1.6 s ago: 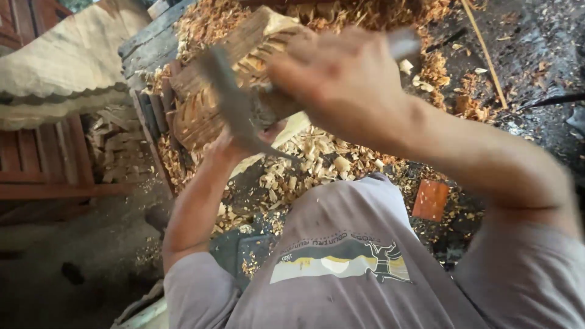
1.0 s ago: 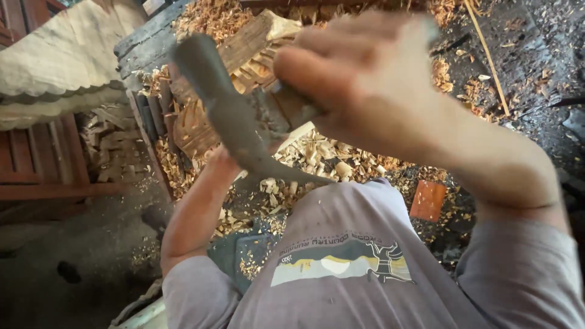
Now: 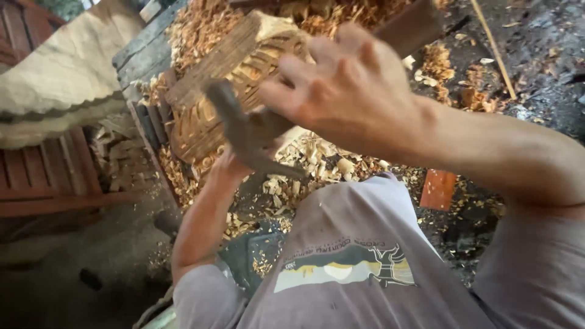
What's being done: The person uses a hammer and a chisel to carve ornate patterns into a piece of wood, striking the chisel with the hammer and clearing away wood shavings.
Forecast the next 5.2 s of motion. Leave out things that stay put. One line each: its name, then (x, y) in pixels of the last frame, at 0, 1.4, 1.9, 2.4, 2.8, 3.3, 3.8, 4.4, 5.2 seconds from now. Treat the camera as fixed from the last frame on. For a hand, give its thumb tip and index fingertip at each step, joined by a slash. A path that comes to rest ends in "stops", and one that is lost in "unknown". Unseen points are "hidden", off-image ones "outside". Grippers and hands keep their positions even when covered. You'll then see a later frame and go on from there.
claw hammer: (272, 123) (275, 146) (282, 133) (287, 131) (311, 104) (280, 111) (263, 100) (265, 124) (274, 143)
wooden-handled chisel: hidden hidden hidden hidden (223, 114) (240, 88) hidden hidden hidden
left hand: (285, 132)/(277, 126) (294, 143)/(285, 131) (292, 143)/(281, 127) (290, 137)/(282, 126) (260, 112)/(254, 102) (281, 108)/(275, 103) (290, 116)/(284, 106) (294, 123)/(288, 107) (294, 125)/(290, 106)
right hand: (287, 96)/(291, 89) (284, 121)/(275, 113) (310, 113)/(302, 103) (303, 112)/(295, 107) (317, 91)/(323, 85) (295, 90)/(306, 85) (269, 82)/(273, 63) (281, 94)/(296, 77) (273, 111)/(286, 92)

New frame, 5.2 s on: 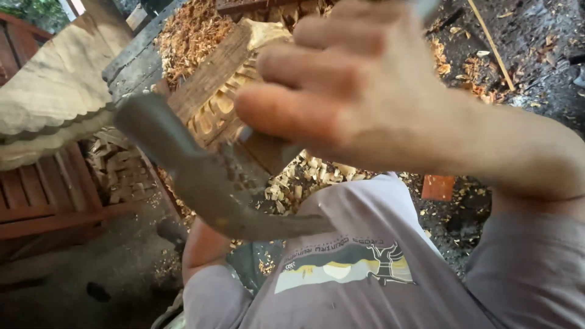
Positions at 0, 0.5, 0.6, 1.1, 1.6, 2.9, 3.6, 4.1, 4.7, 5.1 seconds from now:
claw hammer: (261, 155) (260, 129) (248, 120) (259, 118) (272, 119) (284, 114) (281, 82) (312, 80) (301, 116) (290, 95)
left hand: (288, 129)/(283, 109) (279, 129)/(274, 109) (275, 128)/(268, 111) (283, 119)/(279, 107) (282, 124)/(276, 114) (297, 116)/(289, 102) (290, 106)/(282, 91) (300, 119)/(296, 105) (296, 124)/(285, 115) (294, 112)/(290, 104)
right hand: (257, 123)/(268, 103) (279, 100)/(265, 83) (277, 101)/(265, 84) (267, 99)/(267, 89) (286, 98)/(282, 91) (290, 87)/(294, 79) (299, 69)/(308, 56) (331, 70)/(341, 70) (309, 90)/(320, 85) (296, 73)/(299, 70)

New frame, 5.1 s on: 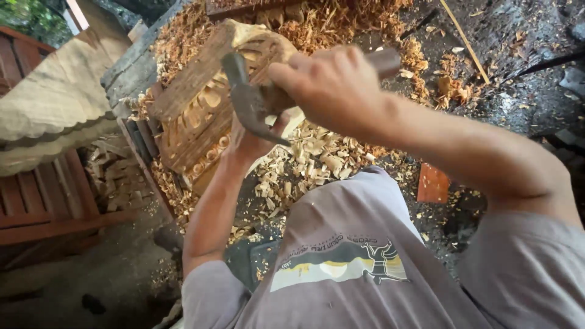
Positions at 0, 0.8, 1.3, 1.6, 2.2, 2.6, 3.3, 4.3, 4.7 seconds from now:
claw hammer: (276, 98) (282, 119) (291, 119) (281, 114) (291, 118) (298, 118) (287, 147) (279, 135) (263, 100)
wooden-handled chisel: hidden hidden hidden hidden hidden hidden hidden (210, 154) (150, 175)
left hand: (285, 116)/(281, 109) (284, 134)/(273, 115) (282, 132)/(274, 115) (291, 132)/(281, 117) (292, 130)/(279, 113) (298, 128)/(286, 97) (295, 152)/(277, 116) (256, 148)/(247, 133) (157, 161)/(160, 160)
right hand: (282, 76)/(284, 73) (287, 98)/(297, 94) (297, 94)/(323, 86) (299, 97)/(305, 87) (296, 96)/(301, 94) (302, 104)/(304, 100) (294, 127)/(300, 117) (284, 124)/(283, 117) (256, 111)/(248, 85)

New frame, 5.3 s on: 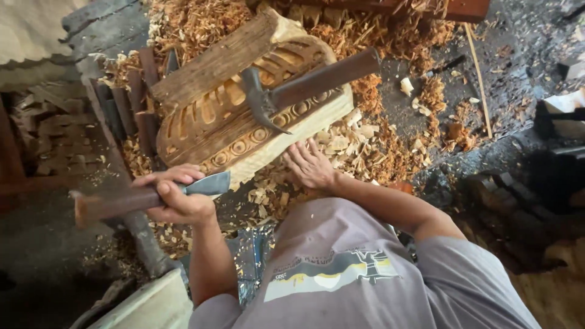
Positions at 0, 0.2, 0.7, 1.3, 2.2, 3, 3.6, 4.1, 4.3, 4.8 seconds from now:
claw hammer: (297, 90) (297, 90) (286, 98) (402, 67) (400, 111) (348, 127) (412, 99) (447, 92) (356, 122) (371, 119)
wooden-handled chisel: (151, 196) (153, 207) (140, 192) (303, 111) (309, 120) (307, 109) (306, 100) (318, 100) (316, 104) (310, 114)
left hand: (163, 183)/(147, 173) (163, 191)/(147, 181) (141, 183)/(134, 170) (331, 126)/(322, 108) (327, 131)/(320, 129) (325, 132)/(324, 113) (323, 119)/(325, 104) (332, 119)/(328, 109) (334, 127)/(332, 111) (328, 127)/(330, 120)
right hand: (291, 172)/(289, 148) (308, 147)/(314, 121) (293, 112)/(290, 70) (377, 115)/(392, 94) (417, 121)/(421, 112) (382, 118)/(382, 119) (438, 107)/(445, 106) (447, 108)/(464, 101) (390, 107)/(390, 111) (404, 118)/(404, 122)

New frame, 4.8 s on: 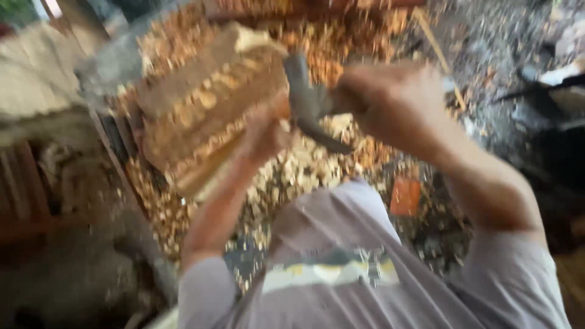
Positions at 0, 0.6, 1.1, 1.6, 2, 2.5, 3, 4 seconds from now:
claw hammer: (331, 101) (307, 126) (314, 121) (327, 115) (334, 120) (344, 112) (311, 152) (296, 137)
wooden-handled chisel: (282, 110) hidden hidden hidden hidden (255, 117) (270, 146) hidden
left hand: (302, 119)/(301, 112) (292, 128)/(288, 123) (293, 131)/(293, 117) (293, 121)/(292, 115) (296, 126)/(291, 116) (283, 127)/(281, 124) (292, 140)/(286, 124) (296, 161)/(282, 118)
right hand: (354, 91)/(352, 94) (319, 107)/(322, 102) (335, 106)/(341, 106) (340, 96)/(350, 99) (342, 103)/(348, 102) (358, 95)/(363, 100) (320, 136)/(327, 125) (318, 118)/(316, 112)

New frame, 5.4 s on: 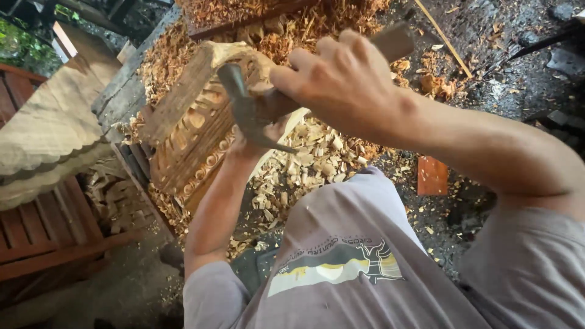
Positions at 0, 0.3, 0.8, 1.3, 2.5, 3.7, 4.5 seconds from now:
claw hammer: (274, 105) (275, 87) (284, 98) (290, 89) (323, 80) (303, 105) (316, 110)
left hand: (286, 105)/(276, 94) (284, 109)/(274, 96) (292, 109)/(279, 98) (294, 105)/(287, 94) (287, 105)/(283, 94) (298, 109)/(288, 94) (298, 108)/(288, 91)
right hand: (285, 80)/(285, 72) (288, 70)/(306, 52) (302, 82)/(311, 65) (305, 74)/(302, 68) (341, 70)/(346, 65) (315, 87)/(314, 86) (323, 93)/(336, 88)

